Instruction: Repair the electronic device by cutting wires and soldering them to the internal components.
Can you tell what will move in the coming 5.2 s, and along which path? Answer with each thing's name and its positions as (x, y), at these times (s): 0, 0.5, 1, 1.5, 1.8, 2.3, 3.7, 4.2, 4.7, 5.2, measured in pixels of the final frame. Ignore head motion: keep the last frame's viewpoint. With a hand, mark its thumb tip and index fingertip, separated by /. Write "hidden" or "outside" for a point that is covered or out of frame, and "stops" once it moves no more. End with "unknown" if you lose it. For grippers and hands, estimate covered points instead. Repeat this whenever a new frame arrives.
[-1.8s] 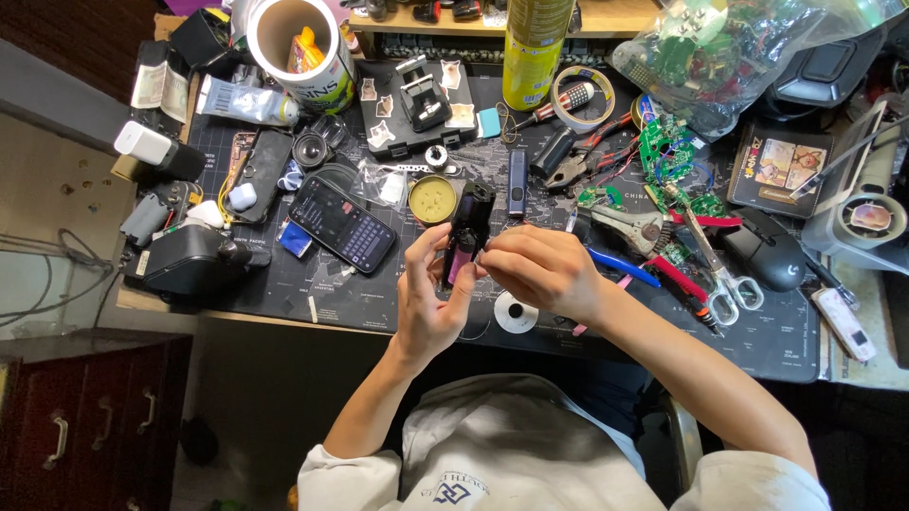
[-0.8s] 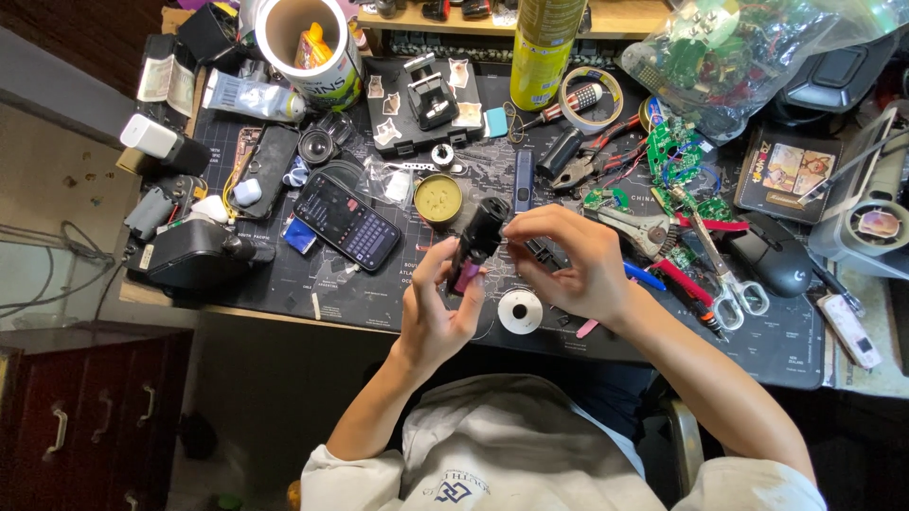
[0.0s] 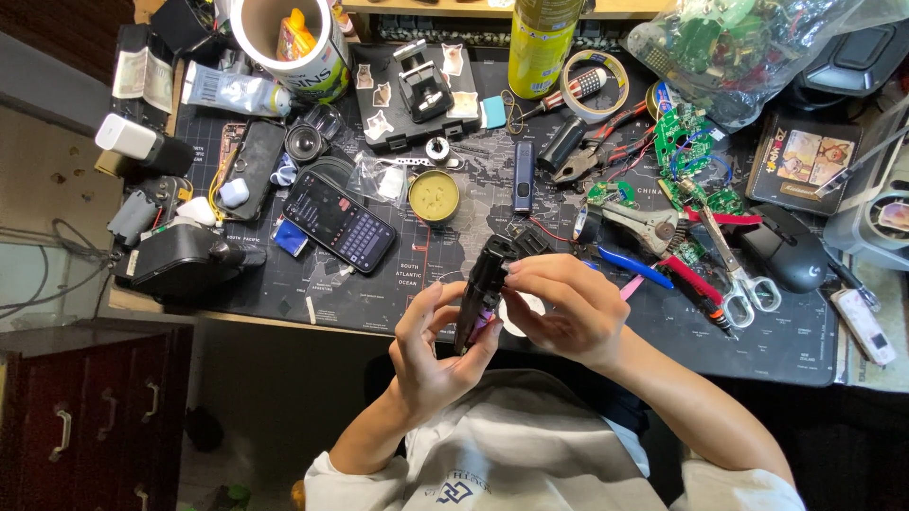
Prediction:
black device body with pink battery: (481, 295) (473, 293) (449, 288) (466, 251) (488, 205) (532, 152) (526, 200) (517, 220) (519, 226) (521, 237)
black plastic casing half: (533, 248) (533, 248) (533, 248) (533, 248) (533, 248) (550, 263) (579, 207) (564, 237) (569, 249) (612, 244)
left hand: (495, 320)/(436, 284) (488, 312)/(435, 274) (464, 306)/(415, 267) (463, 282)/(430, 235) (485, 237)/(477, 183) (516, 194)/(516, 157) (543, 235)/(523, 219) (538, 251)/(540, 211) (537, 256)/(547, 213) (534, 250)/(551, 206)
right hand: (499, 289)/(508, 285) (495, 280)/(494, 275) (453, 270)/(465, 272) (518, 257)/(507, 234) (635, 235)/(624, 218) (540, 277)/(544, 226) (570, 225)/(578, 165) (550, 252)/(551, 192) (562, 260)/(564, 195) (627, 250)/(598, 194)

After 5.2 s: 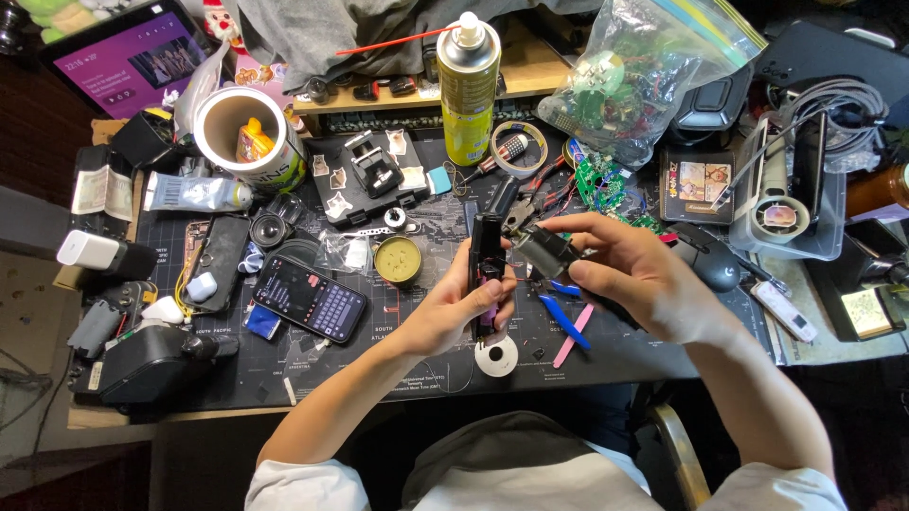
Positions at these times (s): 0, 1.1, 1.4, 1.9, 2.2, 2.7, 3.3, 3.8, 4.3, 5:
black plastic casing half: (562, 264) (525, 267) (519, 266) (518, 274) (515, 270) (499, 267) (489, 257) (496, 259) (504, 256) (502, 248)
left hand: (501, 283)/(508, 244) (511, 280)/(504, 256) (504, 289)/(503, 252) (493, 280)/(514, 271) (489, 277)/(512, 270) (474, 258)/(505, 251) (462, 249)/(494, 243) (471, 264)/(495, 257) (473, 256)/(500, 255) (467, 258)/(491, 235)
right hand: (577, 268)/(544, 227) (519, 281)/(507, 231) (518, 277)/(507, 228) (513, 282)/(514, 242) (504, 280)/(509, 243) (521, 256)/(499, 232) (511, 244)/(488, 226) (520, 250)/(499, 229) (510, 224)/(486, 207) (504, 216)/(489, 198)

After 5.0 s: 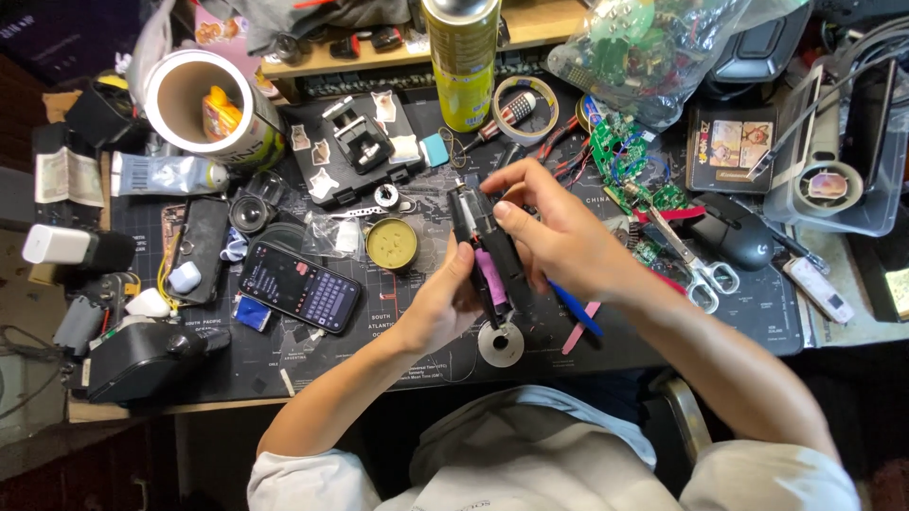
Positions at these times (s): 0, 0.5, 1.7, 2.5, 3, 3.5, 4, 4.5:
black device body with pink battery: (480, 258) (483, 256) (465, 266) (467, 273) (465, 273) (461, 270) (461, 265) (455, 265)
black plastic casing half: (503, 247) (499, 247) (510, 255) (521, 264) (517, 264) (509, 262) (511, 260) (504, 263)
left hand: (464, 251)/(491, 222) (470, 246)/(496, 214) (457, 246)/(491, 249) (461, 250)/(496, 236) (460, 245)/(498, 232) (457, 245)/(494, 234) (454, 240)/(491, 244) (451, 239)/(485, 230)
right hand: (505, 206)/(487, 183) (509, 198)/(484, 172) (467, 304)/(487, 250) (467, 327)/(493, 243) (473, 320)/(491, 243) (465, 309)/(487, 238) (462, 307)/(489, 237) (448, 312)/(471, 244)

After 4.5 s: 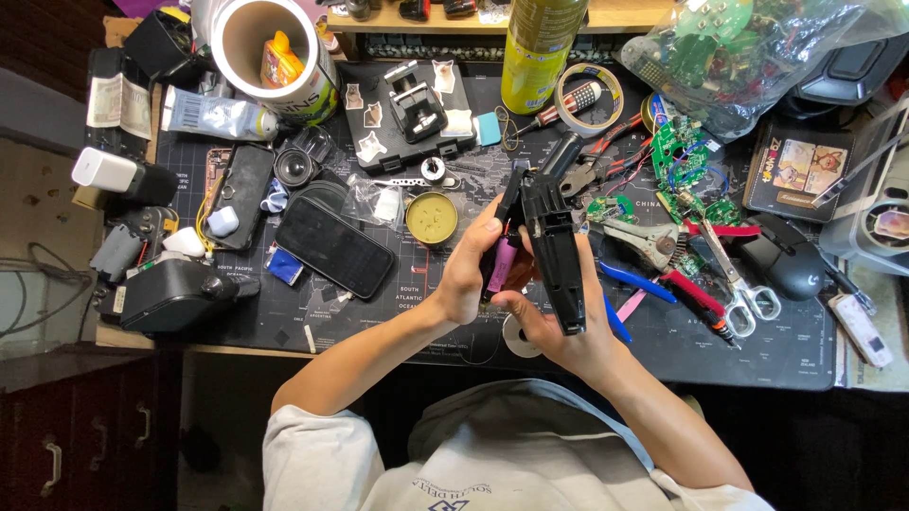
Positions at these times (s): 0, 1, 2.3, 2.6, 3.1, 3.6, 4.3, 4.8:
black device body with pink battery: (503, 247) (534, 215) (526, 233) (520, 248) (525, 264) (529, 278) (528, 242) (524, 268)
black plastic casing half: (555, 253) (583, 245) (588, 240) (584, 256) (592, 269) (588, 266) (583, 265) (575, 264)
left hand: (504, 221)/(540, 217) (544, 250)/(557, 187) (551, 268)/(524, 189) (545, 274)/(532, 228) (550, 284)/(543, 242) (529, 325)/(532, 255) (519, 267)/(534, 234) (532, 243)/(527, 252)
right hand: (489, 293)/(525, 228) (520, 285)/(561, 220) (570, 271)/(580, 216) (557, 284)/(572, 233) (559, 285)/(572, 241) (559, 272)/(575, 247) (556, 282)/(570, 241) (549, 285)/(563, 238)

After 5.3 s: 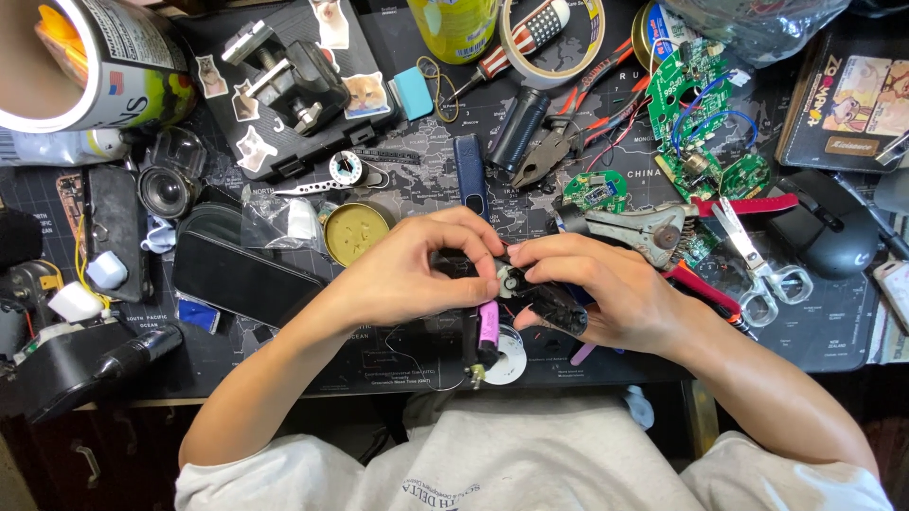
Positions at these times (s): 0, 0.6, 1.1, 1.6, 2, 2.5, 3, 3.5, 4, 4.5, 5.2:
black device body with pink battery: (484, 324) (491, 319) (487, 318) (487, 318) (486, 319) (487, 321) (488, 308) (500, 313) (504, 315) (492, 307) (505, 303)
black plastic casing half: (550, 304) (558, 300) (561, 298) (560, 302) (558, 304) (556, 321) (563, 302) (564, 299) (566, 298) (564, 287) (562, 273)
left hand: (496, 295)/(496, 285) (501, 286)/(501, 283) (501, 283)/(496, 276) (502, 283)/(499, 280) (500, 286)/(499, 280) (502, 291)/(498, 284) (503, 277)/(498, 269) (507, 273)/(499, 270) (506, 278)/(498, 273) (497, 266)/(481, 267) (502, 265)/(486, 263)
right hand: (512, 313)/(525, 277) (518, 311)/(531, 273) (523, 309)/(535, 268) (521, 314)/(533, 267) (523, 313)/(533, 267) (524, 319)/(538, 275) (519, 311)/(535, 260) (522, 309)/(538, 258) (531, 308)/(549, 239) outside unknown

